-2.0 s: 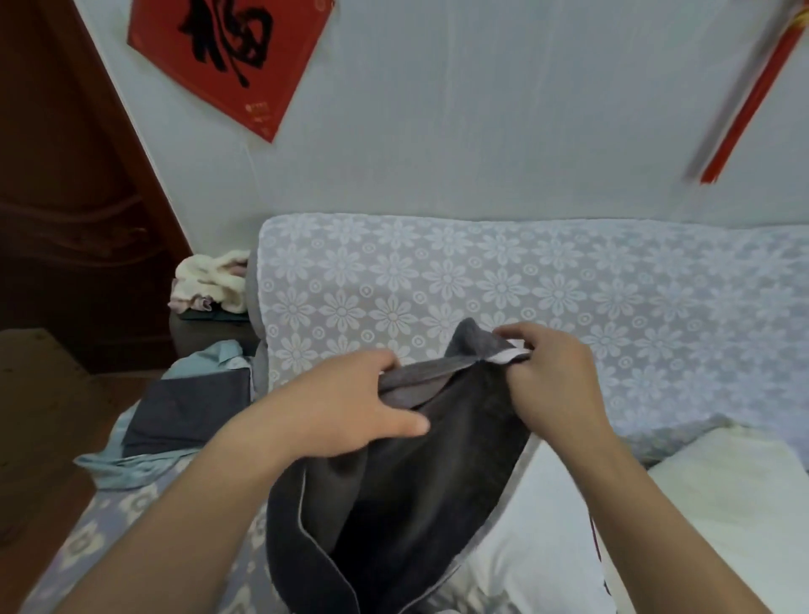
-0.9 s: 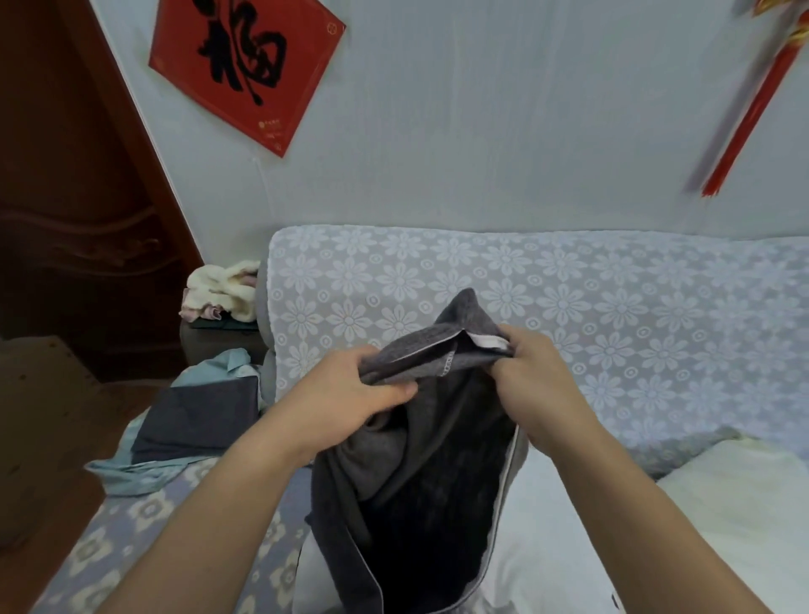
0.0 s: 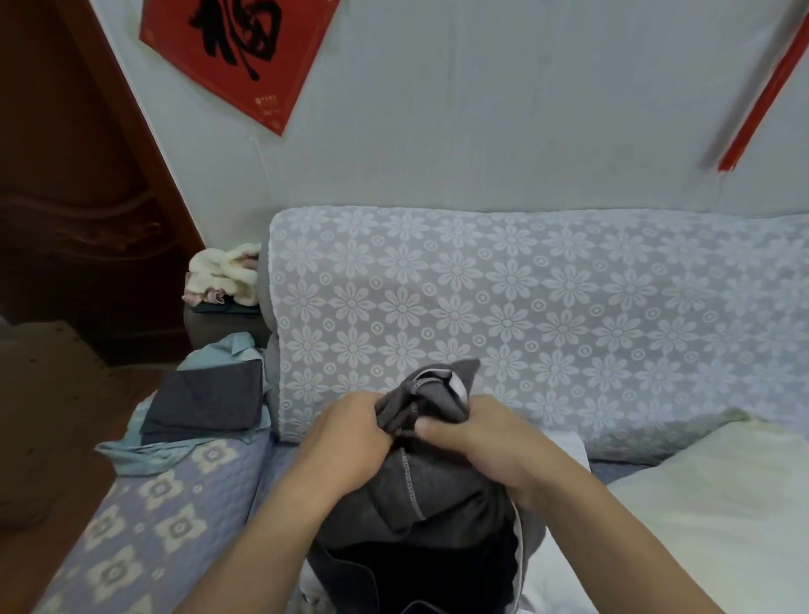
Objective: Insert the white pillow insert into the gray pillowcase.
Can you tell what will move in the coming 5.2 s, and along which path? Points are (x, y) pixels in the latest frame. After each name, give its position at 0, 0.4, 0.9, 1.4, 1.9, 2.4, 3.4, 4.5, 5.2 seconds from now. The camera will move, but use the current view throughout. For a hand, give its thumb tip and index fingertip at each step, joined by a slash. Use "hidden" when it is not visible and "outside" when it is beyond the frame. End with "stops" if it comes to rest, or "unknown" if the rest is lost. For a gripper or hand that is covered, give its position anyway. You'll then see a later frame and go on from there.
gray zippered pillowcase: (423, 500) (452, 538) (422, 585) outside (351, 603) (449, 610) outside outside (552, 593)
white pillow insert with red piping: (550, 557) (550, 557) (550, 557) (523, 441) (602, 566) outside outside outside outside
left hand: (395, 423)/(395, 427) (462, 524)/(479, 498) (371, 562)/(389, 560) (187, 577)/(168, 586) (344, 498)/(339, 481) (470, 543)/(458, 535) (458, 585)/(479, 576) outside (515, 590)/(506, 589)
right hand: (417, 428)/(412, 425) (448, 490)/(438, 485) (557, 479)/(602, 495) (486, 383)/(489, 376) (534, 518)/(516, 499) outside/(500, 530) (512, 585)/(515, 584) (569, 545)/(557, 546) (645, 465)/(641, 479)

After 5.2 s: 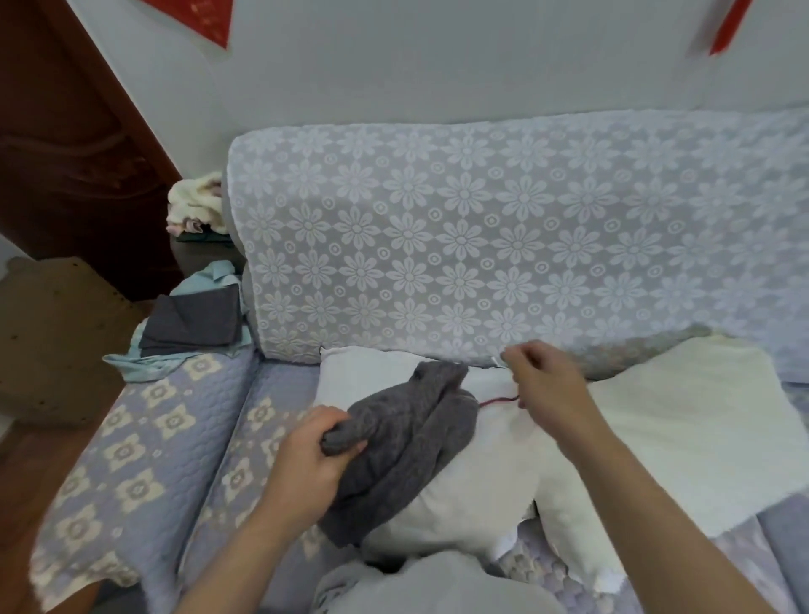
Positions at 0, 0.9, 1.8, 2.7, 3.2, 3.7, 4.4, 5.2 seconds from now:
gray zippered pillowcase: (398, 446) (415, 433) (446, 463) (438, 477) (448, 473) (528, 330) (551, 372) (452, 355)
white pillow insert with red piping: (474, 487) (458, 492) (469, 524) (479, 531) (455, 510) (438, 422) (445, 439) (466, 394)
left hand: (365, 442)/(358, 441) (323, 417)/(321, 420) (348, 432)/(342, 428) (361, 454)/(348, 448) (424, 511)/(382, 433) (370, 435)/(351, 391) (356, 440)/(332, 431) (427, 421)/(441, 373)
right hand: (505, 347)/(503, 361) (564, 352)/(557, 364) (571, 403)/(538, 430) (545, 449)/(559, 472) (472, 471)/(476, 438) (535, 338)/(524, 348) (496, 391)/(492, 374) (460, 354)/(467, 349)

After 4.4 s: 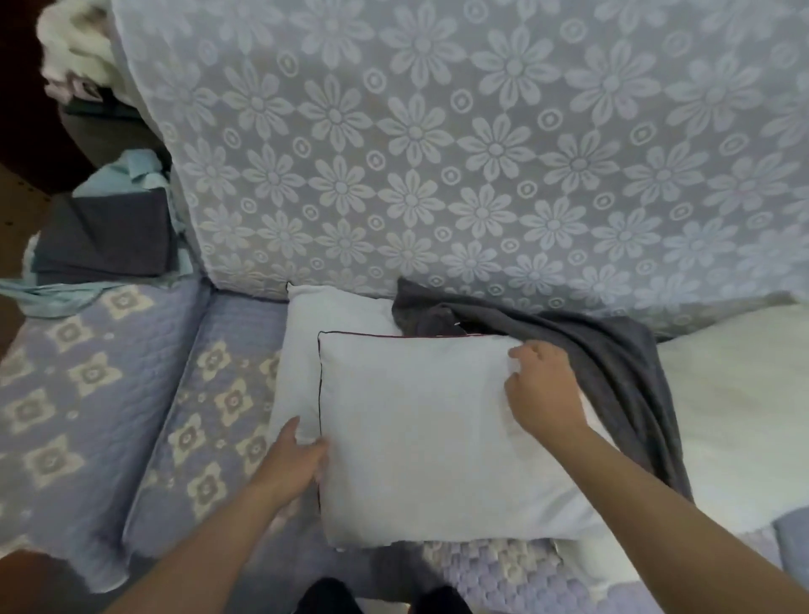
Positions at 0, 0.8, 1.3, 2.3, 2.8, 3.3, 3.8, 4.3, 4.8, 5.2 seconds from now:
gray zippered pillowcase: (607, 367) (466, 324) (560, 337) (762, 415) (770, 411) (775, 406) (761, 391) (764, 406) (777, 400) (760, 407)
white pillow insert with red piping: (449, 441) (502, 426) (641, 488) (654, 570) (650, 593) (665, 590) (667, 585) (660, 574) stops
left hand: (329, 434)/(297, 413) (434, 447)/(463, 385) (560, 521)/(592, 475) (621, 385)/(609, 383) (605, 451)/(617, 429) (617, 425)/(644, 415) (676, 458)/(652, 441) (608, 418)/(622, 396) (687, 446)/(660, 384) (611, 423)/(632, 401)
right hand: (524, 382)/(519, 356) (478, 327)/(489, 320) (594, 324)/(607, 336) (651, 426)/(646, 394) (687, 444)/(669, 397) (703, 420)/(697, 384) (720, 415)/(718, 387) (687, 440)/(688, 434) (701, 420)/(676, 372) (654, 456)/(666, 451)

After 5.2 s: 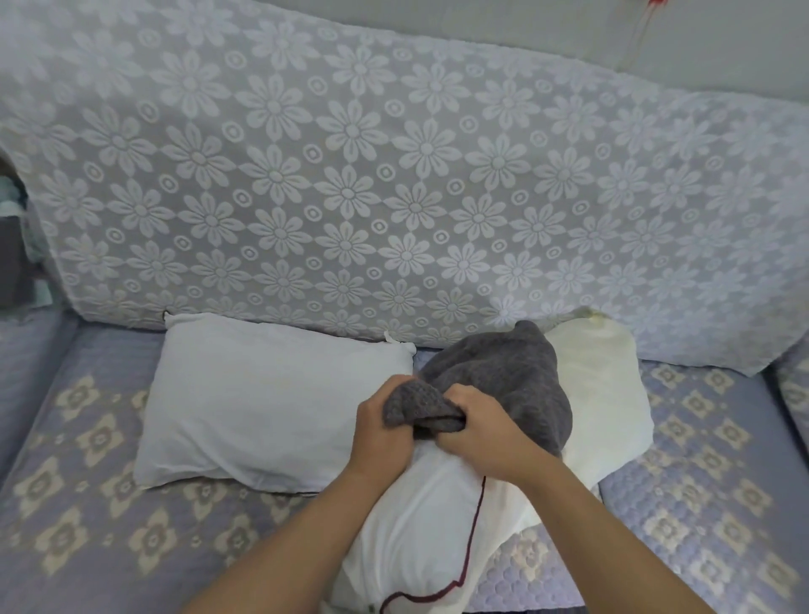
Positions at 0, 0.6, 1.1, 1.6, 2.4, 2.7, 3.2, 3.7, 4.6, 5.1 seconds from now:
gray zippered pillowcase: (499, 382) (483, 368) (479, 363) (478, 369) (459, 372) (472, 371) (459, 397) (468, 399) (466, 416) (479, 430)
white pillow insert with red piping: (430, 519) (424, 508) (422, 505) (418, 513) (396, 503) (414, 502) (406, 516) (406, 522) (396, 535) (399, 545)
left hand: (410, 407)/(423, 388) (405, 406)/(421, 381) (404, 397)/(413, 373) (405, 413)/(417, 392) (350, 482)/(355, 432) (402, 446)/(376, 477) (385, 452)/(366, 478) (388, 451)/(363, 456) (385, 462)/(367, 445) (381, 497)/(388, 456)
right hand: (436, 429)/(446, 424) (434, 418)/(419, 406) (441, 416)/(413, 387) (442, 432)/(408, 370) (381, 405)/(365, 370) (394, 415)/(395, 348) (447, 441)/(382, 404) (417, 434)/(419, 445) (391, 468)/(379, 471) (418, 470)/(403, 486)

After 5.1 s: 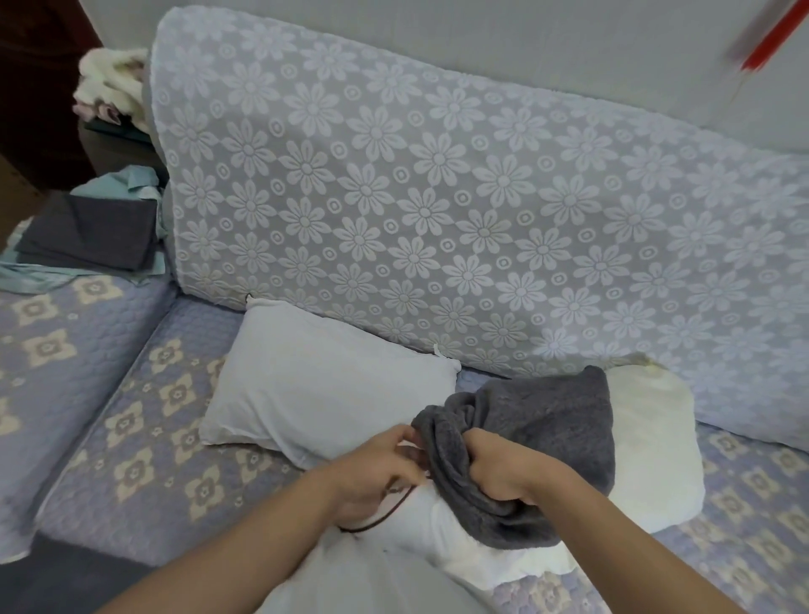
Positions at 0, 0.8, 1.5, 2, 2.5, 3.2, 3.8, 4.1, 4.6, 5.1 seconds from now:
gray zippered pillowcase: (525, 437) (534, 446) (496, 417) (487, 389) (397, 362) (370, 295) (417, 365) (465, 404) (467, 358) (209, 303)
white pillow insert with red piping: (436, 525) (422, 516) (459, 497) (446, 476) (350, 426) (266, 361) (320, 394) (325, 379) (314, 374) (181, 403)
left hand: (426, 479)/(436, 446) (438, 421)/(437, 419) (403, 403)/(400, 415) (360, 392)/(372, 388) (279, 314)/(287, 312) (227, 254)/(207, 231) (357, 309)/(335, 281) (315, 315)/(316, 286) (323, 341)/(317, 336) (245, 385)/(237, 310)
right hand: (461, 463)/(448, 473) (480, 470)/(464, 480) (554, 389)/(545, 395) (595, 328)/(590, 327) (484, 294)/(472, 284) (544, 228)/(541, 217) (434, 346)/(450, 317) (353, 378)/(392, 361) (390, 338)/(394, 301) (302, 307)/(301, 283)

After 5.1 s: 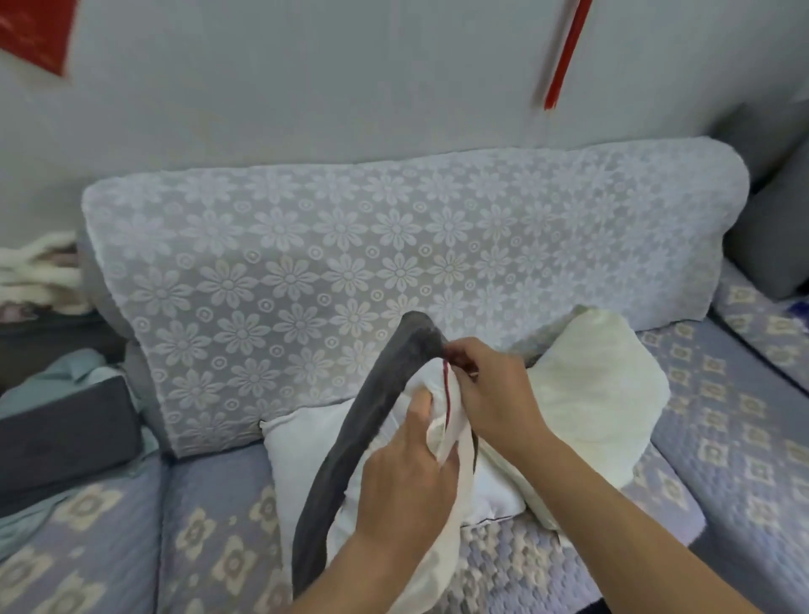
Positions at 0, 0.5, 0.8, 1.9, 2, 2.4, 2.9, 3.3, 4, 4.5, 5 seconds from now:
gray zippered pillowcase: (373, 405) (368, 394) (354, 388) (355, 379) (350, 390) (306, 402) (288, 405) (305, 397) (334, 486) (264, 491) (344, 585)
white pillow insert with red piping: (417, 487) (390, 549) (374, 554) (356, 539) (347, 535) (334, 518) (304, 507) (318, 510) (326, 468) (306, 466) (328, 535)
left hand: (456, 443)/(431, 388) (415, 470)/(372, 428) (351, 447)/(336, 435) (331, 424)/(311, 421) (310, 420)/(294, 415) (235, 446)/(226, 449) (266, 509)/(258, 499) (286, 522)/(278, 523) (224, 458)/(233, 450) (241, 454)/(237, 441) (214, 569)/(194, 520)
right hand: (454, 367)/(441, 350) (411, 419)/(396, 414) (374, 444)/(358, 437) (356, 435)/(351, 425) (355, 467)/(342, 462) (386, 486)/(396, 458) (357, 486)/(378, 465) (388, 479)/(389, 469) (390, 343)/(388, 354) (353, 409)/(360, 429) (368, 392)/(373, 408)

